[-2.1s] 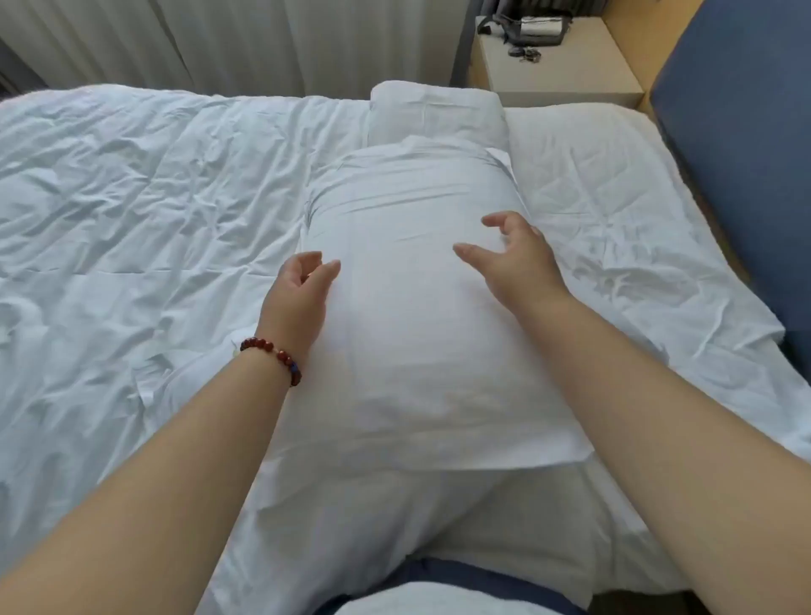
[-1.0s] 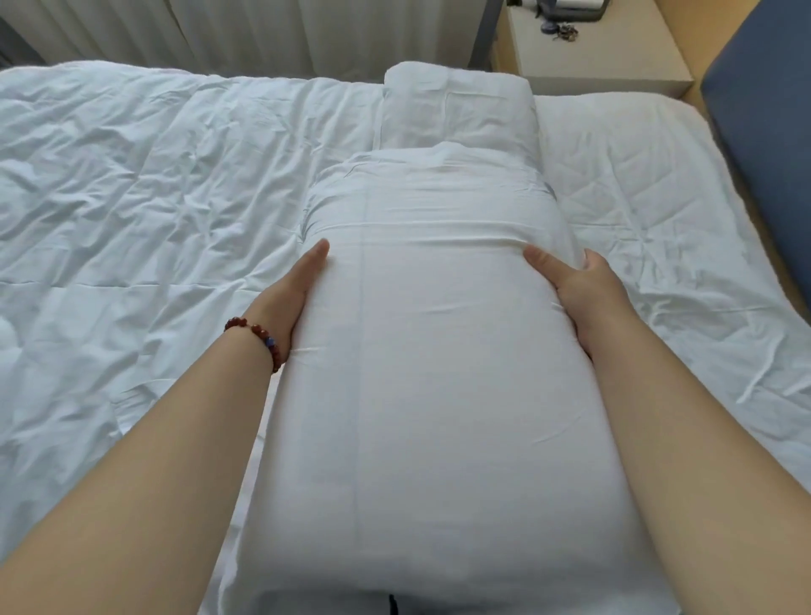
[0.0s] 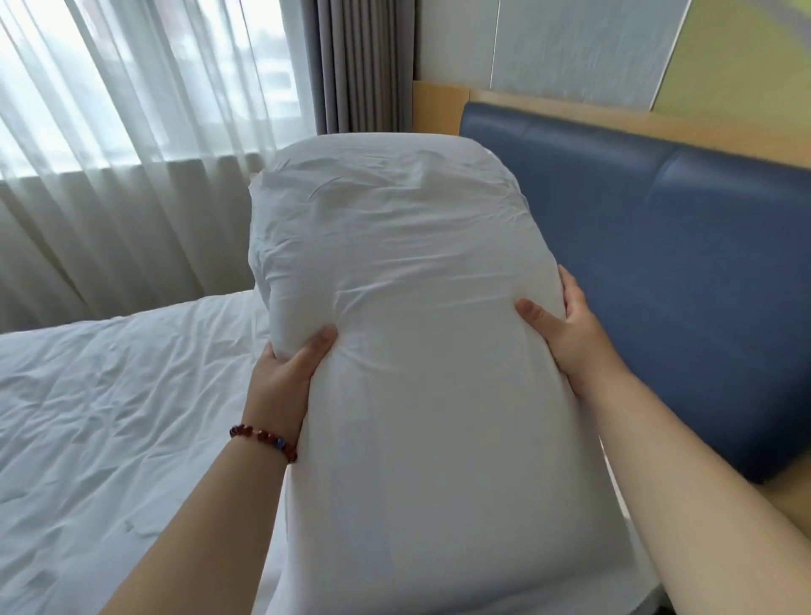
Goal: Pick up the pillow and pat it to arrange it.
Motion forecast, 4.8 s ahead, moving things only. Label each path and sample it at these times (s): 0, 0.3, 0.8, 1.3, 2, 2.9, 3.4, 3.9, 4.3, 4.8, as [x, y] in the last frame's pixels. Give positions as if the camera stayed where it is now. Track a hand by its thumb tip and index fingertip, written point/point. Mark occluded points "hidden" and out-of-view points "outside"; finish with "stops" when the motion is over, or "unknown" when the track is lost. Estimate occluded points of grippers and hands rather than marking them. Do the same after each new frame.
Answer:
white pillow: [431, 368] [553, 368] [581, 360] [614, 273] [528, 202] [418, 294] [412, 301] [415, 312] stops
left hand: [337, 329]/[322, 331] [469, 341]/[438, 337] [517, 331]/[472, 326] [574, 251]/[502, 263] [479, 167]/[437, 176] [384, 274]/[370, 282] [384, 286]/[359, 297] [387, 294]/[360, 313] [384, 301]/[358, 319] [379, 296]/[357, 315]
right hand: [515, 298]/[546, 259] [627, 297]/[640, 253] [662, 292]/[637, 281] [638, 216]/[636, 197] [558, 151]/[559, 137] [433, 260]/[444, 258] [433, 272]/[448, 269] [435, 289]/[450, 280] [433, 288]/[450, 280] [443, 283]/[452, 279]

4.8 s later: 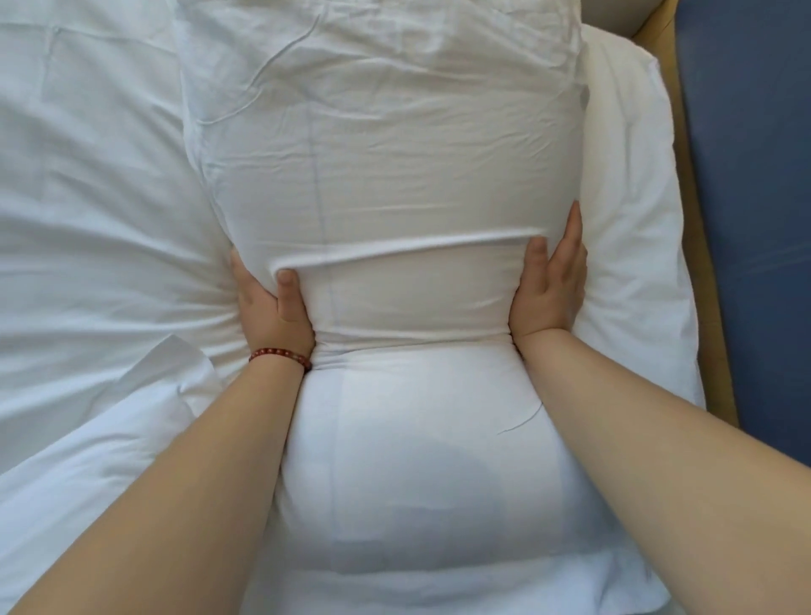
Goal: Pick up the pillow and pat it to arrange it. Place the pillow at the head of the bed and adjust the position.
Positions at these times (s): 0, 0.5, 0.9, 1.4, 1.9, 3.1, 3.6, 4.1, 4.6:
white pillow: [412, 298] [421, 298] [438, 314] [449, 377] outside outside hidden hidden outside
left hand: [274, 257]/[237, 239] [269, 237]/[247, 248] [292, 235]/[266, 264] [309, 286]/[275, 219] outside [619, 174]/[529, 254] unknown
right hand: [543, 236]/[580, 208] [538, 232]/[573, 206] [559, 227]/[583, 211] [501, 219]/[581, 143] unknown

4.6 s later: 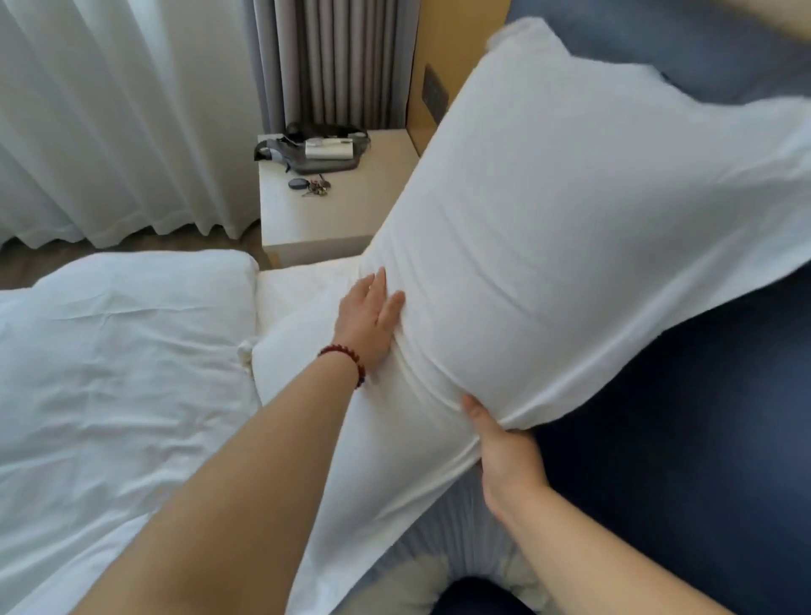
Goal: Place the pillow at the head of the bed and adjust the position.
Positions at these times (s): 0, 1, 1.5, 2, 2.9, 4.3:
white pillow: [475, 323] [432, 350] [412, 365] [406, 369] [430, 355] [434, 364]
left hand: [395, 292]/[378, 268] [289, 407]/[302, 448] [282, 380]/[253, 391] [281, 398]/[229, 384] [450, 336]/[426, 320] [445, 392]/[437, 367]
right hand: [459, 394]/[472, 387] [406, 378]/[415, 341] [386, 391]/[404, 358] [380, 403]/[399, 370] [533, 356]/[580, 287] [512, 345]/[535, 301]

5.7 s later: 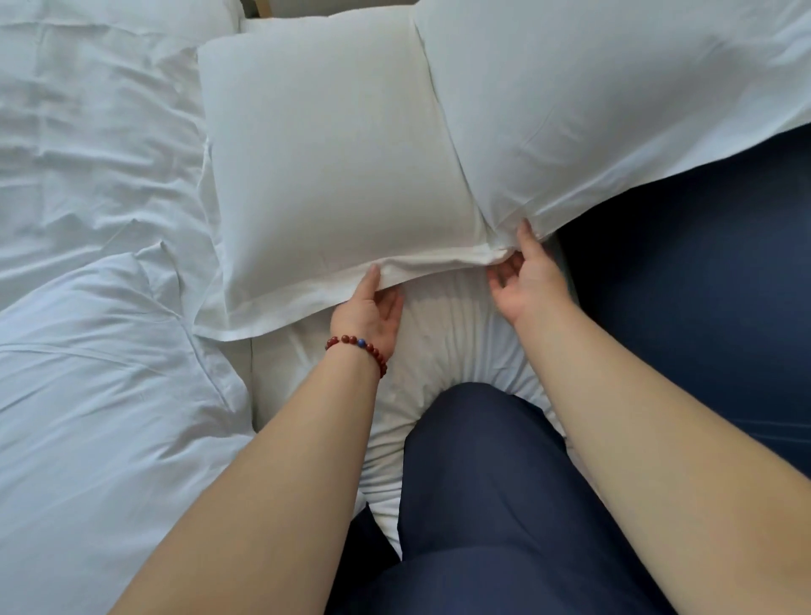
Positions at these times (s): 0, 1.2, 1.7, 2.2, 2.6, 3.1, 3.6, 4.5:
white pillow: [463, 146] [474, 140] [485, 130] [462, 132] [445, 123] [417, 106] [393, 100] [409, 99]
left hand: [383, 267]/[383, 274] [424, 269]/[424, 267] [425, 270]/[424, 268] [353, 288]/[356, 287] [256, 295]/[257, 303] [189, 221]/[196, 228] [198, 253]/[189, 266] [203, 150]/[207, 160]
right hand: [517, 218]/[514, 225] [620, 211]/[626, 205] [714, 168]/[688, 161] [537, 219]/[552, 220] [348, 273]/[344, 284] [279, 172]/[286, 139] [283, 170]/[284, 130] [262, 113]/[270, 65]

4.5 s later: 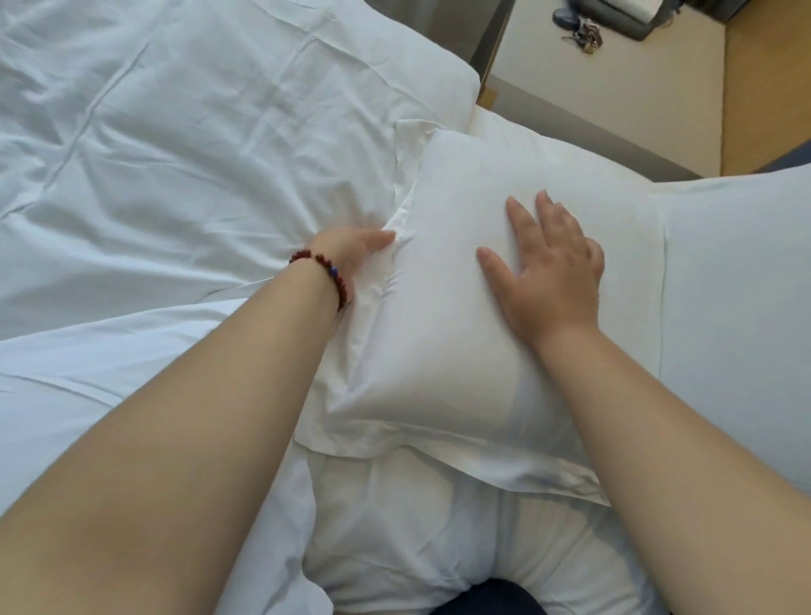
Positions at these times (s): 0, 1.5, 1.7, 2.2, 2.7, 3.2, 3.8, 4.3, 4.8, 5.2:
white pillow: [659, 330] [625, 349] [623, 350] [620, 349] [629, 344] [701, 356] [658, 354] [637, 338] [638, 344] [647, 340]
left hand: [397, 234]/[392, 240] [535, 259]/[521, 208] [546, 254]/[517, 205] [552, 262]/[531, 212] [628, 344]/[603, 286] outside outside outside outside outside
right hand: [488, 246]/[516, 199] [666, 266]/[689, 222] [667, 262]/[695, 223] [637, 278]/[658, 244] [746, 405]/[748, 340] outside outside outside outside outside

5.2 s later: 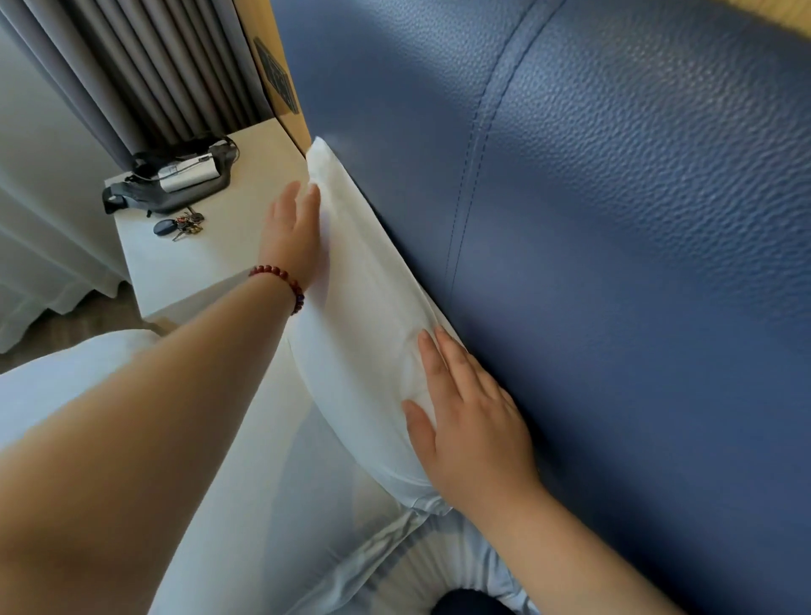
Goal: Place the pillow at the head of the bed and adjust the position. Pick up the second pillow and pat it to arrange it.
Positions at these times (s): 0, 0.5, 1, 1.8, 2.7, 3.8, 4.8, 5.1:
left hand: [309, 188]/[302, 183] [412, 338]/[417, 313] [408, 332]/[414, 308] [367, 434]/[364, 378] outside outside outside outside
right hand: [415, 399]/[435, 334] [450, 468]/[498, 399] [399, 582]/[431, 587] [453, 486]/[466, 464] outside outside outside outside

